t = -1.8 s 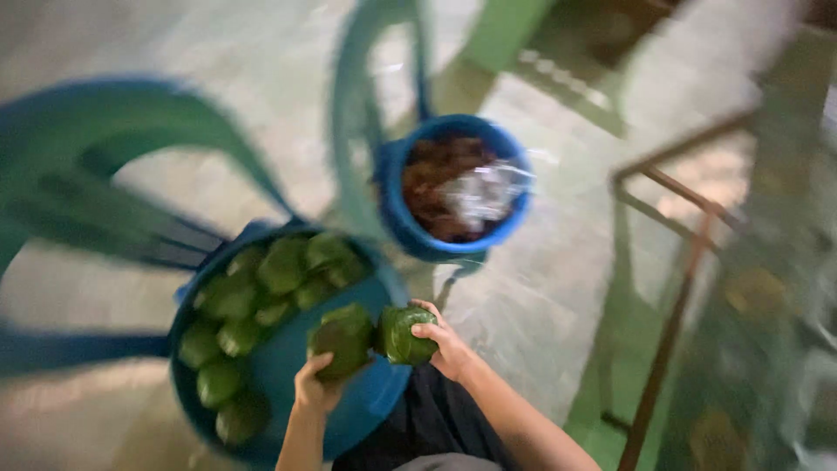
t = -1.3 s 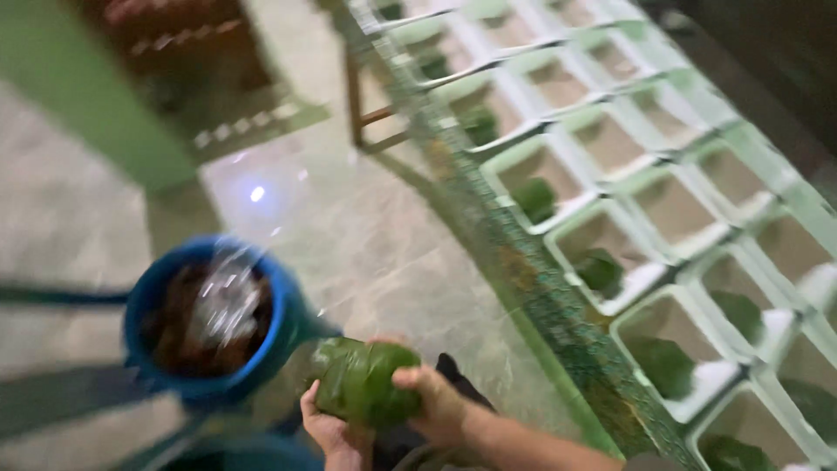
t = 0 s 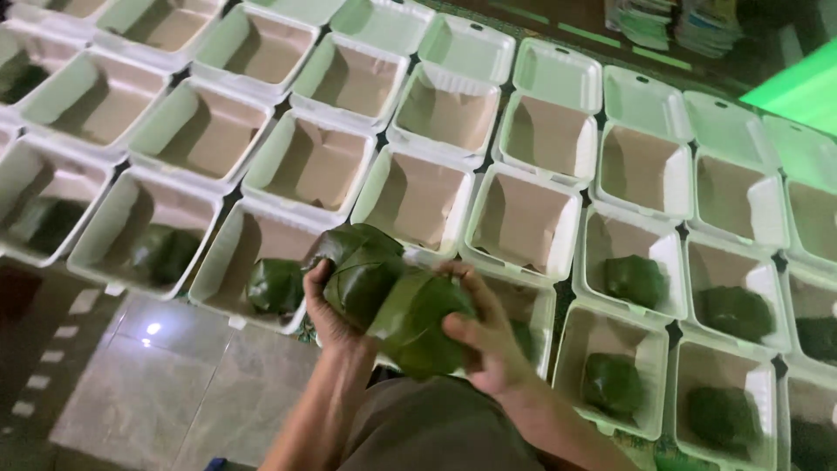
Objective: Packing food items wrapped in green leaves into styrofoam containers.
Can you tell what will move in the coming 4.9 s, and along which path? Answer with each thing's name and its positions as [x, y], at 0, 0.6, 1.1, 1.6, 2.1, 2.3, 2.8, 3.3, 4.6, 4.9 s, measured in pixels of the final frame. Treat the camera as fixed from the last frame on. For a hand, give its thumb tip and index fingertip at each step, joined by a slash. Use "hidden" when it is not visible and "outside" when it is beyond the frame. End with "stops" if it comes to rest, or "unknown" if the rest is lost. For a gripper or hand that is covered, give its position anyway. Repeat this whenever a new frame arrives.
green leaf-wrapped parcel: [425, 323] [529, 231] [521, 240] stops
green leaf-wrapped parcel: [365, 288] [345, 274] [351, 282] [348, 286] [363, 288] [381, 281] [385, 276] [356, 217] [414, 216] [415, 219]
green leaf-wrapped parcel: [366, 243] [365, 227] [371, 234] [368, 237] [371, 239] [377, 229] [344, 241] [231, 233] [232, 202] [239, 209]
green leaf-wrapped parcel: [335, 255] [322, 236] [328, 243] [325, 247] [335, 250] [347, 245] [322, 265] [201, 260] [193, 221] [199, 230]
left hand: [322, 263]/[353, 245] [300, 243]/[328, 221] [306, 254]/[329, 233] [306, 259]/[329, 239] [317, 260]/[348, 252] [336, 255]/[368, 239] [310, 262]/[332, 248] [171, 260]/[221, 248] [160, 213]/[210, 210] [166, 223]/[218, 221]
right hand: [451, 324]/[434, 275] [530, 227]/[540, 210] [527, 237]/[538, 222] [498, 274]/[496, 253] [475, 266]/[473, 250] [407, 283]/[407, 236] [400, 271]/[398, 255] [362, 205]/[361, 184] [411, 213]/[422, 193] [417, 215]/[427, 200]

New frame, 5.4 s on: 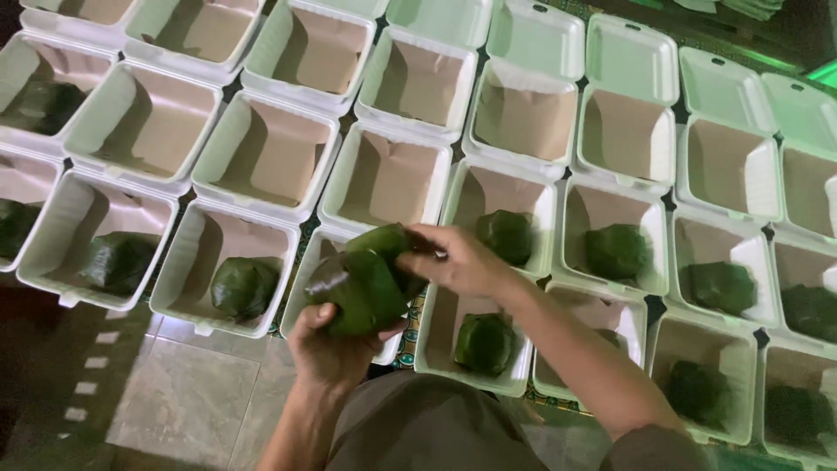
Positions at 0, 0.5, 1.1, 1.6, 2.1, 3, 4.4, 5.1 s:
green leaf-wrapped parcel: [390, 258] [403, 232] [392, 213] [400, 196] [407, 193] [392, 196] stops
green leaf-wrapped parcel: [352, 293] [321, 293] [271, 294] [269, 301] [273, 310] [267, 288] [265, 168] [273, 170]
left hand: [332, 303]/[363, 264] [300, 310]/[338, 252] [253, 317]/[285, 265] [254, 322]/[287, 272] [264, 329]/[288, 282] [220, 292]/[288, 260] [283, 169]/[283, 158] [375, 224]/[381, 207]
right hand: [401, 265]/[385, 243] [418, 230]/[412, 212] [414, 216]/[400, 186] [403, 197]/[397, 168] [405, 194]/[388, 186] [344, 212]/[327, 189] [286, 178]/[294, 164] [407, 225]/[415, 204]

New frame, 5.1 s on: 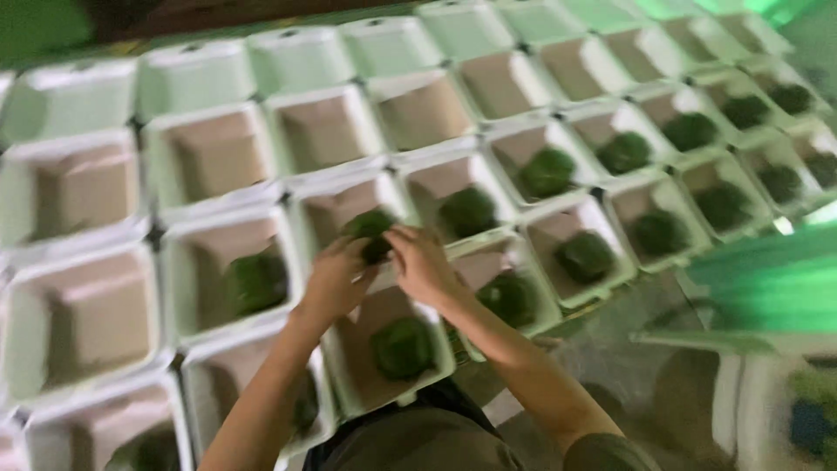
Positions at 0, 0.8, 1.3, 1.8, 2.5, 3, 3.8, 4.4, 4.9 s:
left hand: [373, 269]/[369, 252] [664, 387]/[669, 361] outside outside outside outside outside outside outside
right hand: [394, 254]/[389, 233] [668, 393]/[671, 382] outside outside outside outside outside outside outside

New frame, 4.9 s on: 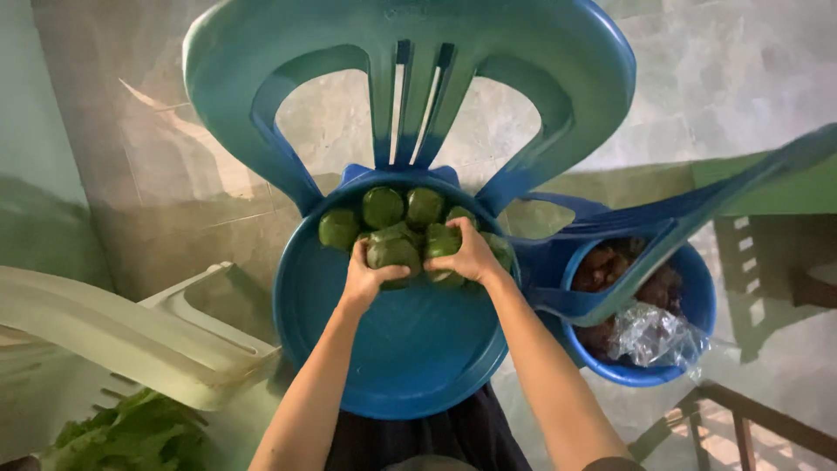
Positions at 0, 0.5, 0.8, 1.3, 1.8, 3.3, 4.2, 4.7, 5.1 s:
green leaf-wrapped parcel: [445, 268] outside outside outside outside outside outside outside outside
green leaf-wrapped parcel: [442, 242] [508, 404] outside outside outside outside outside outside outside
green leaf-wrapped parcel: [394, 239] [426, 315] [572, 463] outside outside outside outside outside outside
green leaf-wrapped parcel: [392, 262] [404, 353] outside outside outside outside outside outside outside
left hand: [405, 268]/[375, 237] [402, 366]/[410, 325] outside outside outside outside outside outside outside
right hand: [428, 267]/[453, 225] outside/[535, 378] outside outside outside outside outside outside outside

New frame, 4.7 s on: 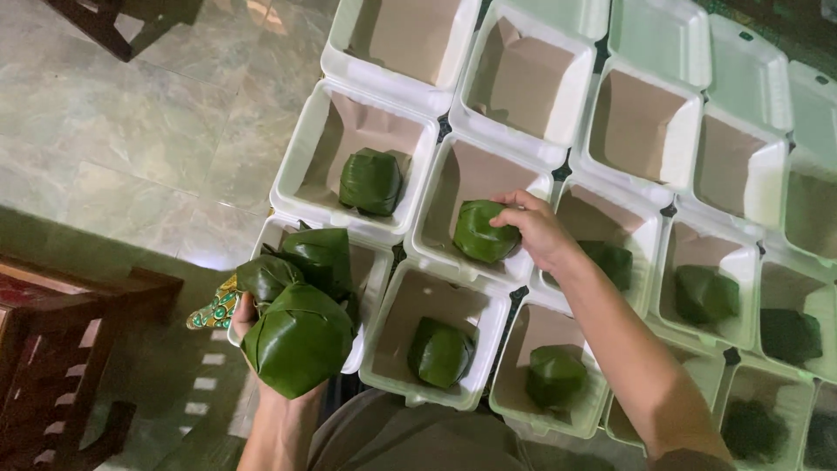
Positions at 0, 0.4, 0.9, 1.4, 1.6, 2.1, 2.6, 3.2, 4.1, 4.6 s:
green leaf-wrapped parcel: [298, 339] [300, 346] [307, 358] [305, 358] [308, 357] [310, 351] [313, 323] [361, 328] [415, 45] [405, 42]
green leaf-wrapped parcel: [318, 259] [316, 264] [321, 267] [317, 267] [318, 267] [321, 262] [319, 241] [321, 244] [308, 258] [325, 242]
green leaf-wrapped parcel: [268, 280] [268, 284] [273, 292] [270, 292] [273, 292] [273, 287] [279, 269] [289, 278] [278, 295] [289, 285]
left hand: [240, 297]/[277, 272] [241, 302]/[285, 282] [247, 310]/[294, 292] [245, 310]/[291, 293] [248, 307]/[291, 290] [249, 304]/[290, 285] [249, 286]/[316, 262] [263, 284]/[310, 256] [250, 303]/[276, 274] [258, 297]/[296, 264]
right hand: [497, 219]/[492, 203] [495, 220]/[497, 215] [395, 196]/[334, 166] [388, 199]/[386, 185] [381, 196]/[364, 155] [382, 195]/[356, 147] [338, 357]/[299, 264] [366, 363]/[328, 296] [411, 27]/[438, 22] [400, 37]/[427, 23]

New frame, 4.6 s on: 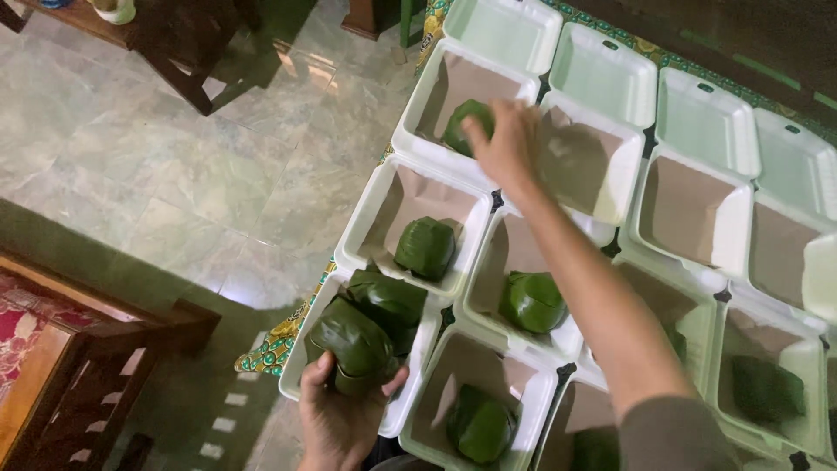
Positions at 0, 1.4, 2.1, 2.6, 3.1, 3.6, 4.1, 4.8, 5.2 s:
green leaf-wrapped parcel: [386, 305] [578, 184] [579, 182] [579, 182] [579, 182] [579, 182] [579, 182] hidden hidden
green leaf-wrapped parcel: [351, 345] [370, 382] [490, 333] [666, 347] [714, 227] [668, 230] [730, 249] hidden hidden
left hand: [323, 356]/[356, 324] [341, 398]/[364, 360] [436, 321]/[472, 302] [579, 375]/[560, 324] [466, 392]/[467, 363] [433, 393]/[436, 370] [468, 366]/[472, 357] outside outside
right hand: [466, 123]/[490, 112] [579, 167]/[563, 149] [594, 188]/[587, 169] [661, 352]/[638, 295] [711, 223]/[703, 191] [669, 220]/[654, 198] [677, 281]/[692, 249] outside outside

